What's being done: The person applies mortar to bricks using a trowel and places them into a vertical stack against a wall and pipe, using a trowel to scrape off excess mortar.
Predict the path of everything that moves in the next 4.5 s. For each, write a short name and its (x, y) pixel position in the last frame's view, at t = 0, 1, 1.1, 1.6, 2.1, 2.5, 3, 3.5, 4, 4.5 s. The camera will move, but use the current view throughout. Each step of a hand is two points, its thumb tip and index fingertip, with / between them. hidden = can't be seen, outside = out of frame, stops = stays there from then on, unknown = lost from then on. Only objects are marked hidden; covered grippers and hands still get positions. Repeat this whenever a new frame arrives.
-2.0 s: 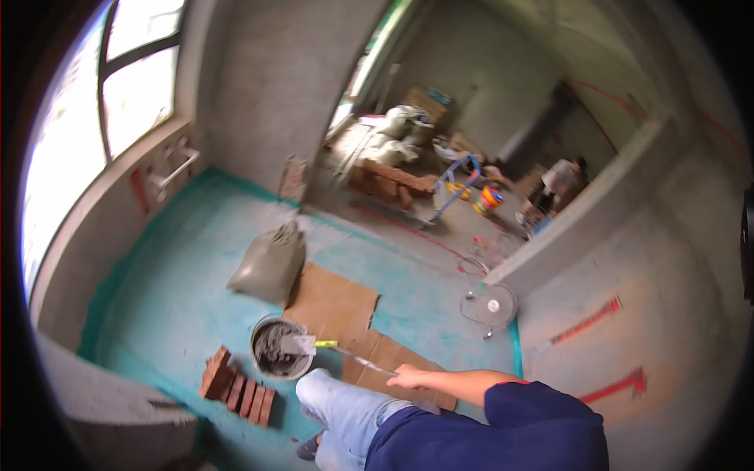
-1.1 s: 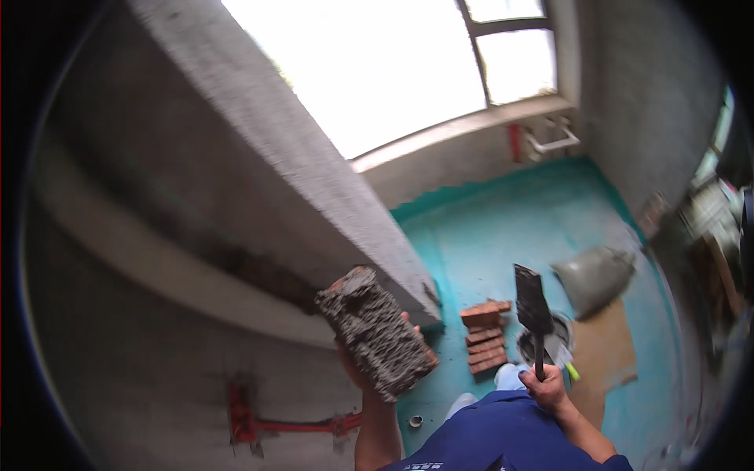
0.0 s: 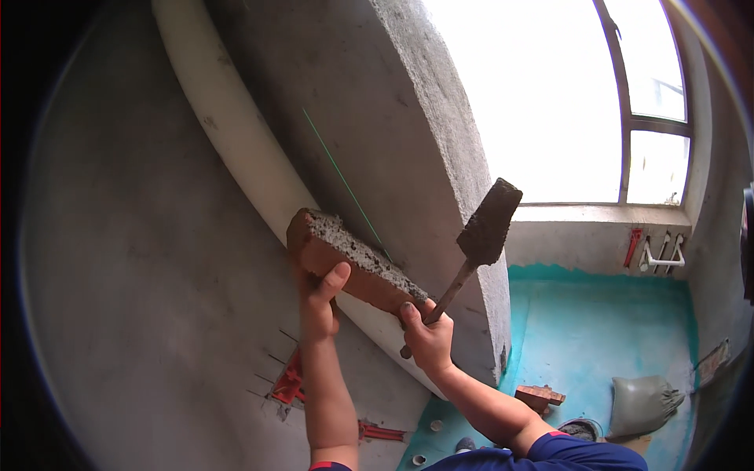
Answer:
long metal brick trowel: (472, 261) (477, 263) (476, 264) (475, 262) (469, 258) (439, 255) (410, 240) (400, 230) (445, 267) (400, 264)
red clay brick: (358, 265) (361, 227) (363, 226) (365, 238) (368, 238) (362, 236) (361, 232) (365, 236) (351, 226) (344, 223)
left hand: (342, 266)/(314, 228) (345, 190)/(322, 158) (346, 183)/(327, 164) (354, 185)/(331, 164) (367, 244)/(343, 169) (368, 247)/(338, 171) (364, 243)/(338, 174) (361, 230)/(334, 167) (341, 228)/(333, 174) (332, 219)/(329, 179)
right hand: (407, 305)/(403, 305) (397, 278)/(397, 291) (396, 275)/(395, 289) (394, 270)/(388, 283) (393, 272)/(389, 286) (388, 283)/(394, 282) (377, 282)/(392, 276) (382, 276)/(398, 266) (434, 300)/(432, 303) (415, 303)/(417, 303)

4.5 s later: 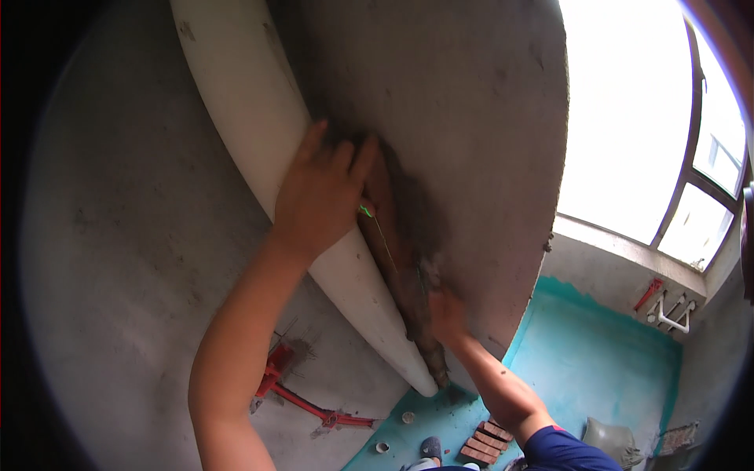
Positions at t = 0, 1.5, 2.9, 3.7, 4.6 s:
long metal brick trowel: (426, 250) (440, 309) (476, 297) (401, 323) (334, 240)
red clay brick: (377, 198) (391, 197) (384, 206) (388, 214) (387, 197)
left hand: (362, 188)/(370, 140) (376, 178)/(368, 152) (374, 182)/(363, 158) (372, 183)/(359, 163) (304, 141)/(286, 118)
right hand: (431, 298)/(432, 296) (454, 336)/(462, 335) (477, 341)/(481, 351) (405, 317)/(389, 338) (338, 219)/(320, 253)

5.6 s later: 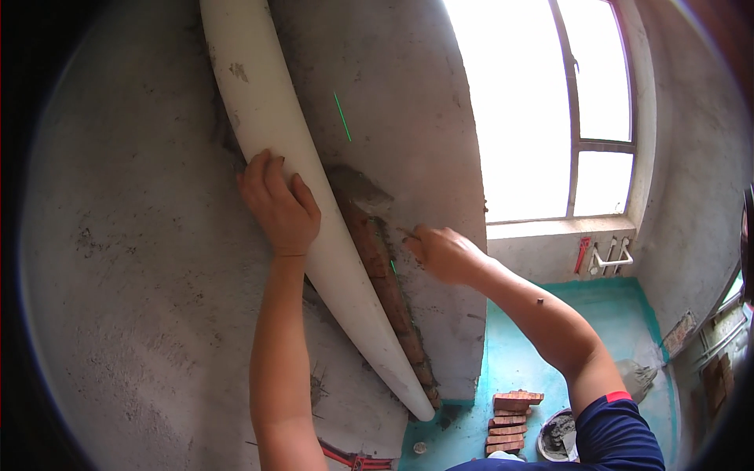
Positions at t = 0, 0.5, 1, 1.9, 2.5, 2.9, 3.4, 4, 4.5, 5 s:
long metal brick trowel: (389, 220) (508, 395) (567, 449) (568, 447) (546, 449) (545, 447) (556, 455) (591, 437) (614, 400) (600, 385)
red clay brick: (511, 403) (511, 403) (511, 403) (511, 403) (515, 407) (510, 418) (536, 425) (571, 398) (590, 391) (588, 384)
left hand: (297, 174)/(282, 156) (311, 208)/(290, 183) outside (492, 428)/(490, 421) (495, 407)/(500, 398) (499, 423)/(495, 417) (525, 426)/(522, 427) (562, 395)/(562, 394) (582, 390)/(580, 382) (581, 376)/(577, 374)
right hand: (411, 241)/(425, 247) (506, 405)/(507, 416) (545, 470)/outside (573, 458)/(570, 467) (548, 461)/(538, 470) (552, 461)/(544, 470) outside (586, 459)/(568, 470) (597, 447)/(594, 446) (603, 436)/(606, 429)

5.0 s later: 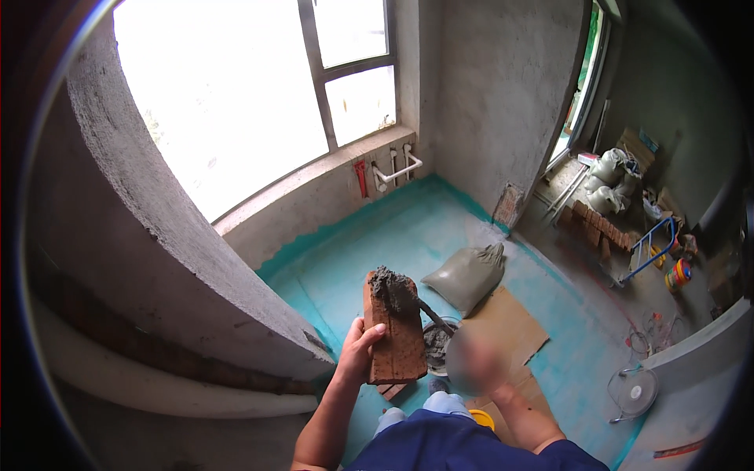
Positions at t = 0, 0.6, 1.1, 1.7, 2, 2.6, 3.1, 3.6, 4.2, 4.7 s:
long metal brick trowel: (424, 310) (429, 296) (434, 301) (461, 306) (479, 301) (515, 337) (500, 336) (489, 340) (457, 321) (486, 320)
red clay brick: (395, 330) (385, 315) (402, 312) (425, 296) (418, 294) (457, 306) (457, 295) (456, 302) (453, 295) (437, 290)
left hand: (381, 326)/(381, 320) (355, 293)/(404, 281) (368, 303)/(400, 283) (390, 284)/(422, 263) (387, 288)/(409, 267) (434, 297)/(452, 281) (431, 288)/(456, 273) (428, 298)/(450, 282) (428, 295)/(444, 277) (409, 281)/(429, 265)
right hand: (464, 355)/(462, 347) (472, 349)/(475, 347) (469, 356)/(469, 355) (484, 364)/(487, 345) (505, 367)/(499, 352) (533, 381)/(533, 376) (514, 377)/(518, 367) (520, 388)/(520, 379) (489, 374)/(492, 352) (525, 355)/(519, 350)

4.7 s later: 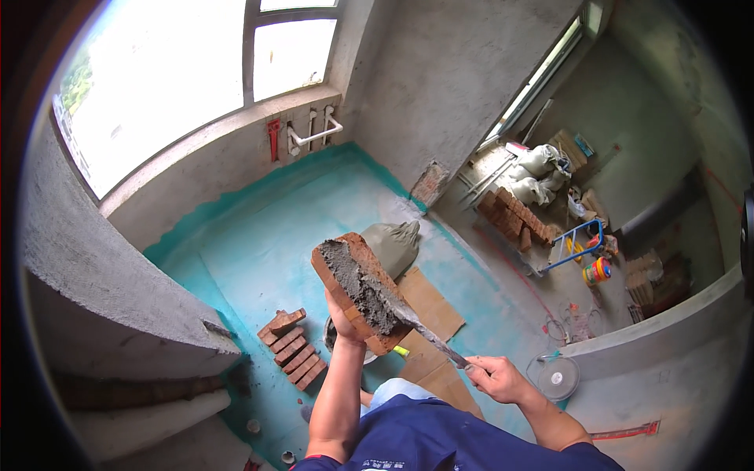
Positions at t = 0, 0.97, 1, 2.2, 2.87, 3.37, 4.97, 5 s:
long metal brick trowel: (422, 330) (428, 299) (419, 292) (360, 382) (44, 288) hidden hidden hidden
red clay brick: (362, 293) (347, 283) (347, 287) (222, 389) hidden hidden hidden hidden
left hand: (326, 280)/(351, 259) (310, 267)/(327, 242) (309, 268)/(329, 243) (190, 386)/(219, 355) unknown
right hand: (470, 372)/(462, 364) (478, 355)/(471, 343) (472, 345)/(465, 334) (394, 397)/(391, 390) (152, 455)/(118, 403) unknown

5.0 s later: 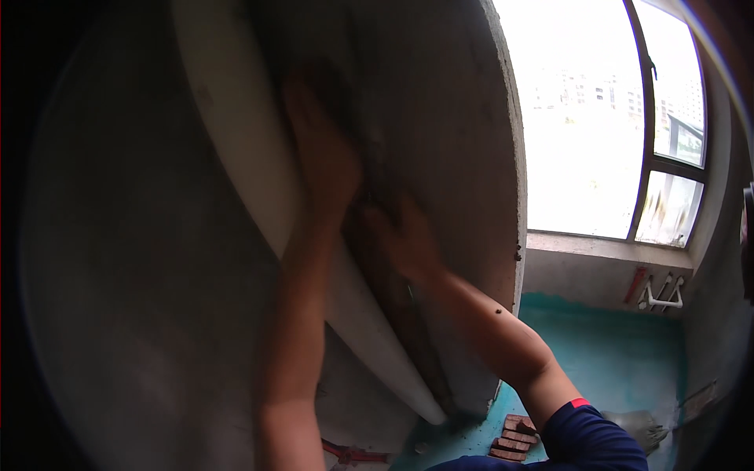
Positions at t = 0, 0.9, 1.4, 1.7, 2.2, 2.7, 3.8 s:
long metal brick trowel: (375, 141) (373, 129) (405, 218) (413, 238) (402, 249) (426, 240) (411, 91)
red clay brick: (333, 135) (331, 126) (335, 126) (338, 118) (342, 117) (347, 113) (354, 112)
left hand: (337, 111)/(308, 80) (315, 128)/(298, 73) (283, 105)/(288, 55) (286, 96)/(297, 50) (286, 91)/(299, 48) stops
right hand: (370, 215)/(377, 194) (386, 178)/(378, 185) (431, 270)/(428, 252) (440, 296)/(437, 310) (447, 300)/(459, 308) (457, 296)/(472, 300) (496, 40)/(528, 43)

